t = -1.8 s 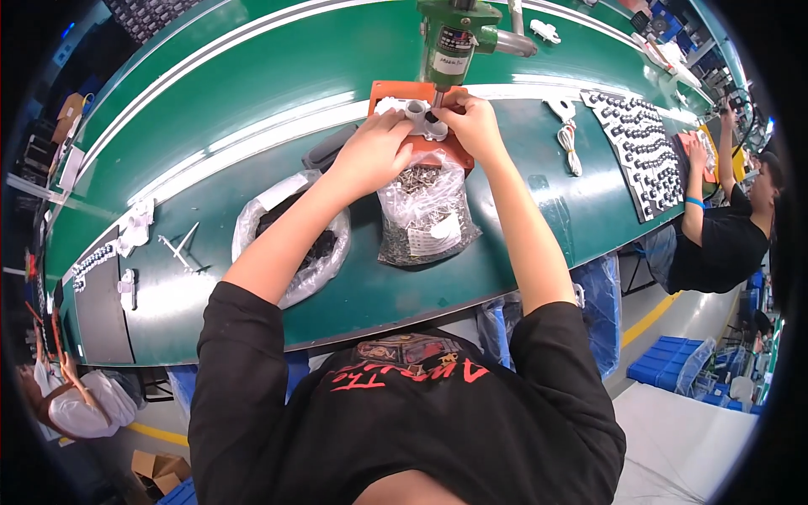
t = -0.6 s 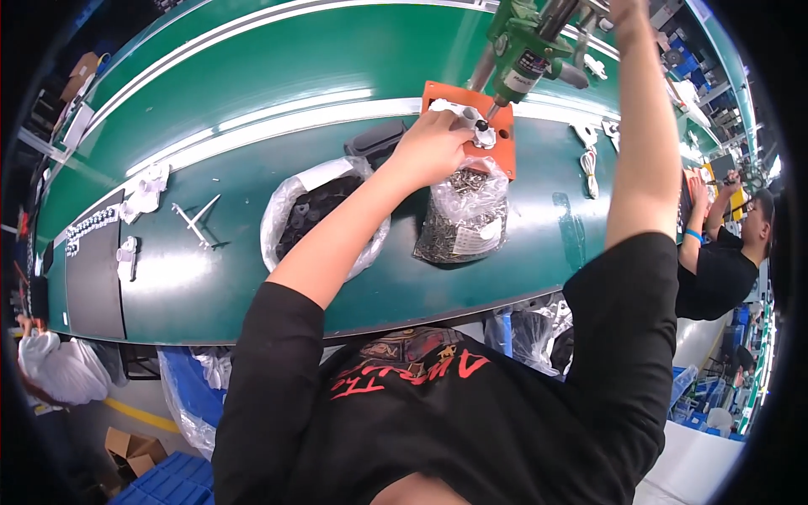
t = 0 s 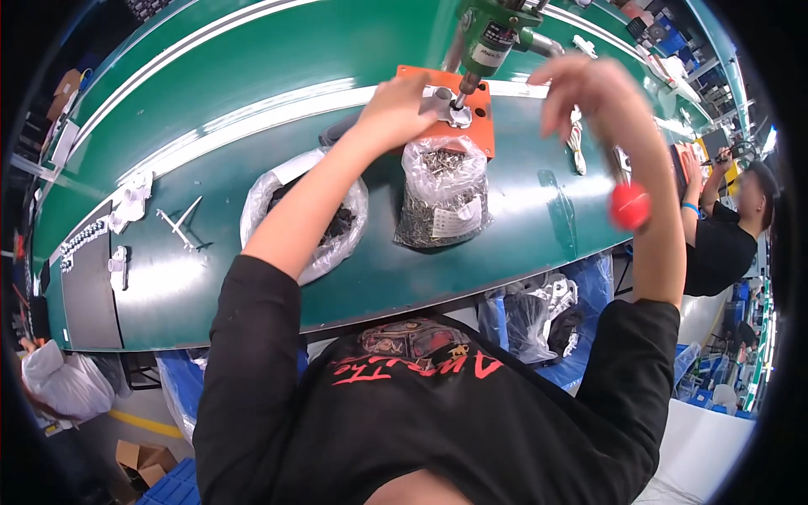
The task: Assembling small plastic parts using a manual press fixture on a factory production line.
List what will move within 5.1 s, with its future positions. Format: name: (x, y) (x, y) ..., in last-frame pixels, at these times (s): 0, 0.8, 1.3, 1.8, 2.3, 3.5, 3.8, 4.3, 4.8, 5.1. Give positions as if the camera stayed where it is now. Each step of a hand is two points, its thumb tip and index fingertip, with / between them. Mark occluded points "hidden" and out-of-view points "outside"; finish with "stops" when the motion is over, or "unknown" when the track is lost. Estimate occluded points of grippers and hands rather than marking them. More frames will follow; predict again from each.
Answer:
white plastic housing with black insert: (444, 107) (352, 60) (454, 49) stops
metal press lever with red knob: (611, 154) (582, 26) stops
small bunch of white plastic parts: (131, 197) (131, 197) (131, 197) (142, 178) (142, 175) (192, 209) stops
white T-shaped plastic sprue: (178, 226) (178, 226) (178, 226) (178, 226) (178, 226) (178, 226) (215, 270) (230, 287) (257, 292) (274, 266)
coiled white cable: (577, 143) (577, 143) (577, 143) (577, 143) (577, 143) (577, 143) (577, 143) (577, 143) (581, 153) (570, 172)
left hand: (441, 112)/(442, 88) (340, 41)/(342, 44) (253, 150)/(256, 148) (148, 186)/(129, 177) (155, 184)/(135, 161) (202, 246)/(190, 261) (221, 268)/(212, 272) (227, 285)/(228, 277) (249, 289)/(253, 290) (265, 258)/(275, 265)
right hand: (584, 88)/(548, 92) (455, 176)/(450, 165) (455, 170)/(458, 158) (452, 163)/(452, 158) (451, 169)/(455, 166) (511, 243)/(501, 243) (492, 253)/(483, 254) (512, 229)/(508, 228) (566, 128)/(585, 129) (572, 141)/(584, 143)

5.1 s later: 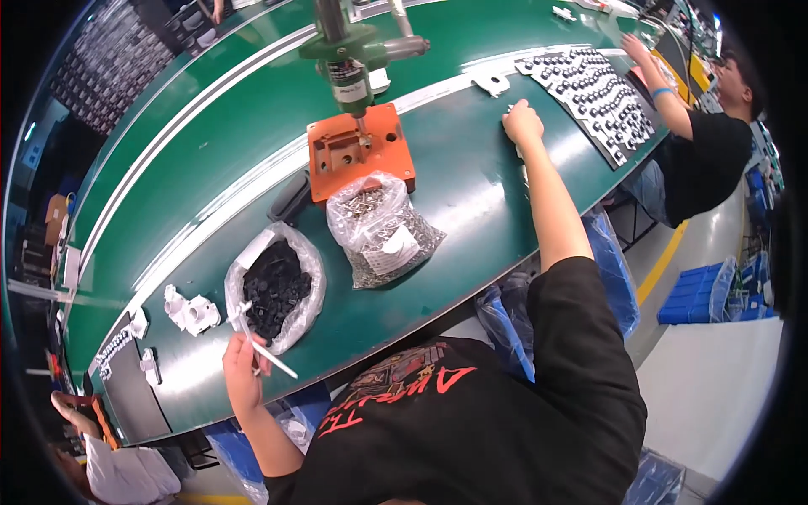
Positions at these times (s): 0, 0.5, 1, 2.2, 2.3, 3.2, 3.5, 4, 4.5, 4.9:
white T-shaped plastic sprue: (251, 342) (416, 268) (491, 265) hidden hidden hidden hidden hidden hidden hidden
coiled white cable: (519, 145) (523, 252) (535, 317) hidden hidden hidden hidden hidden hidden hidden
blue plastic-lined bin of white parts: (543, 297) (543, 297) (543, 297) (543, 297) (543, 297) (543, 297) (543, 297) (543, 297) (555, 311) (556, 307)
left hand: (246, 336)/(258, 339) (404, 292)/(418, 277) (472, 296)/(471, 290) (476, 336)/(482, 316) (475, 341)/(482, 321) (423, 375)/(422, 360) (425, 368)/(425, 352) (426, 368)/(426, 354) (419, 357)/(410, 357) (380, 355)/(377, 348)
right hand: (509, 114)/(522, 109) (514, 201)/(492, 190) (544, 249)/(492, 241) unknown

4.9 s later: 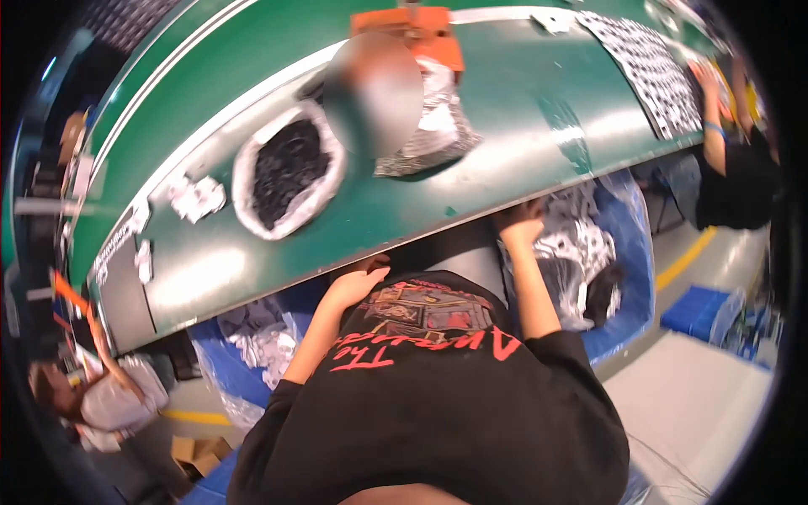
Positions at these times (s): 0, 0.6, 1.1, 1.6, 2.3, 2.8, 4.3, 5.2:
phone in red case: (518, 212) (413, 264) (305, 314) hidden hidden hidden hidden hidden
left hand: (387, 267)/(385, 261) (411, 223)/(428, 230) (278, 288)/(297, 285) (315, 216)/(315, 222) (317, 324)/(314, 327) (309, 348)/(305, 349) (341, 271)/(337, 262) (529, 259)/(531, 244)
right hand: (494, 208)/(525, 185) (413, 281)/(413, 250) (426, 272)/(426, 270) (439, 259)/(430, 258) (438, 260)/(431, 262) (446, 259)/(436, 257) (589, 250)/(590, 247) (553, 312)/(572, 299)

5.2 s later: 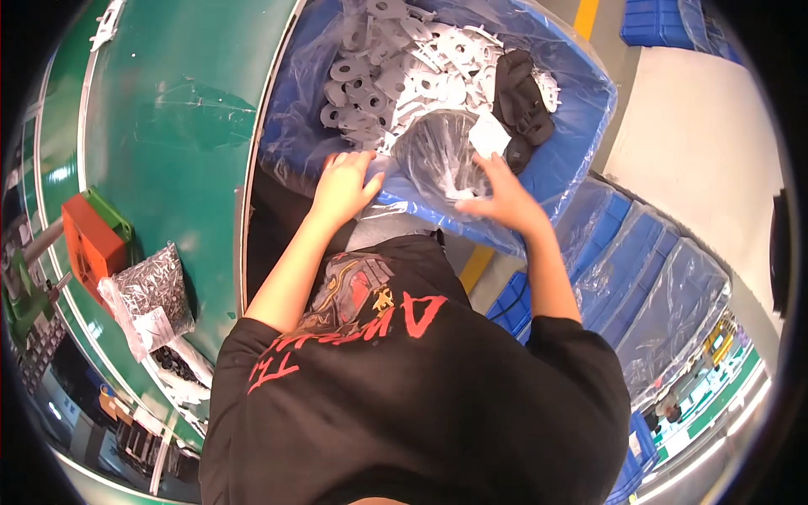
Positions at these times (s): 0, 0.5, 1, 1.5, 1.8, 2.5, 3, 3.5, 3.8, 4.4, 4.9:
blue plastic-lined bin of white parts: (442, 107) (445, 104) (450, 101) (457, 100) (446, 106) (442, 113) (420, 107) (413, 113) stops
tied clear bag of dark parts: (446, 154) (458, 141) (461, 138) (465, 138) (468, 141) (580, 93) (570, 90) (563, 100) stops
large bunch of white plastic parts: (442, 76) (442, 76) (442, 76) (442, 76) (442, 76) (442, 76) (442, 76) (442, 76) (429, 92) (440, 95) (446, 80)
left hand: (380, 175)/(370, 154) (381, 184)/(375, 155) (383, 168)/(378, 145) (381, 173)/(379, 147) (380, 171)/(378, 147) (379, 172)/(380, 147) (370, 180)/(372, 153) (372, 188)/(377, 152) (398, 62)/(390, 54) (399, 43)/(393, 26) (405, 19)/outside
right hand: (461, 199)/(479, 153) (472, 185)/(477, 176) (474, 183)/(480, 184) (473, 175)/(482, 180) (513, 149)/(508, 156) (631, 100)/(625, 102) (530, 85)/(560, 76) (432, 51)/(443, 34) (399, 116)/(410, 97) (437, 40)/(452, 28) (380, 154)/(381, 149)

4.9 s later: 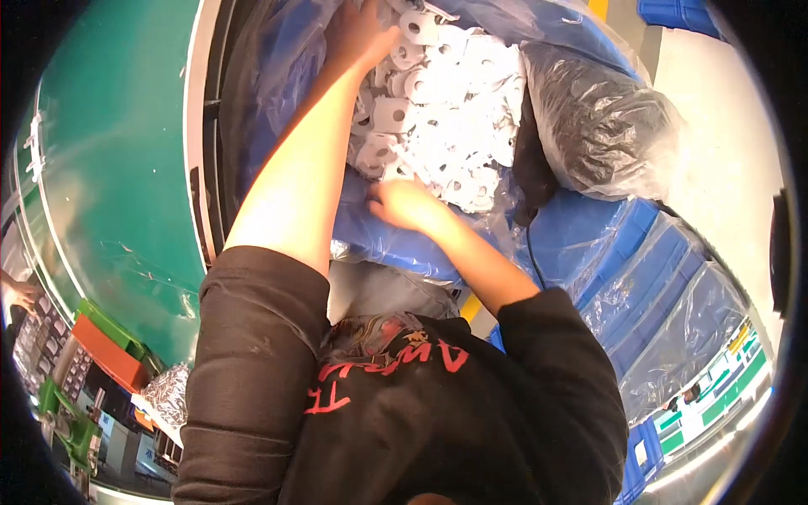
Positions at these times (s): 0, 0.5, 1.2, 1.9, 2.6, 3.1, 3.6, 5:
large bunch of white plastic parts: (448, 111) (448, 124) (434, 148) (431, 146) (430, 148) (427, 138) (435, 120) (436, 118)
left hand: (387, 29)/outside (409, 105)/(413, 71) (355, 69)/(351, 53) (351, 81)/(326, 69) (366, 113)/(362, 86) (370, 109)/(366, 89) (377, 104)/(346, 92) (390, 103)/(356, 96)
right hand: (379, 201)/(380, 191) (489, 136)/(497, 130) (485, 159)/(493, 171) (491, 147)/(471, 148) (496, 136)/(476, 139) (489, 125)/(465, 129) (491, 123)/(464, 127) (483, 118)/(448, 126)

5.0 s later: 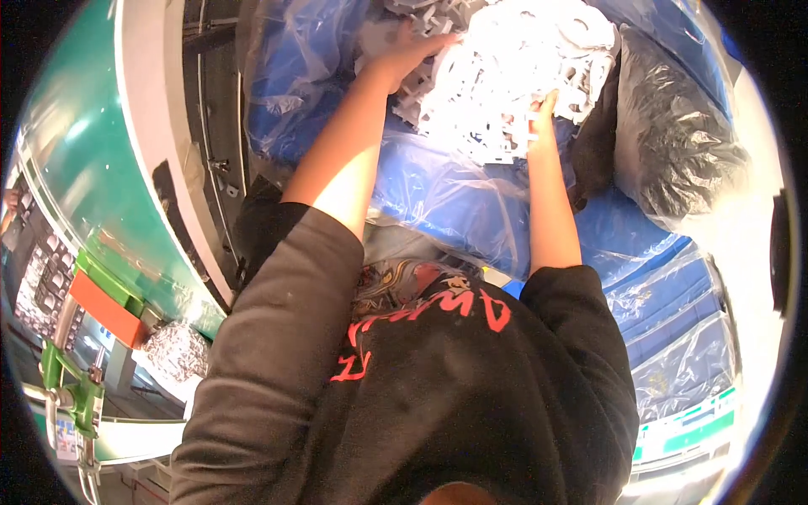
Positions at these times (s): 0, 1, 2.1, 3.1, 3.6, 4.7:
large bunch of white plastic parts: (508, 76) (501, 72) (514, 70) (534, 134) hidden (61, 228)
left hand: (454, 45)/(413, 28) (447, 23)/(417, 16) (476, 33)/(445, 9) (477, 101)/(433, 16) unknown
right hand: (553, 86)/(510, 82) (551, 81)/(508, 66) (551, 77)/(508, 67) (642, 134)/(567, 70) unknown

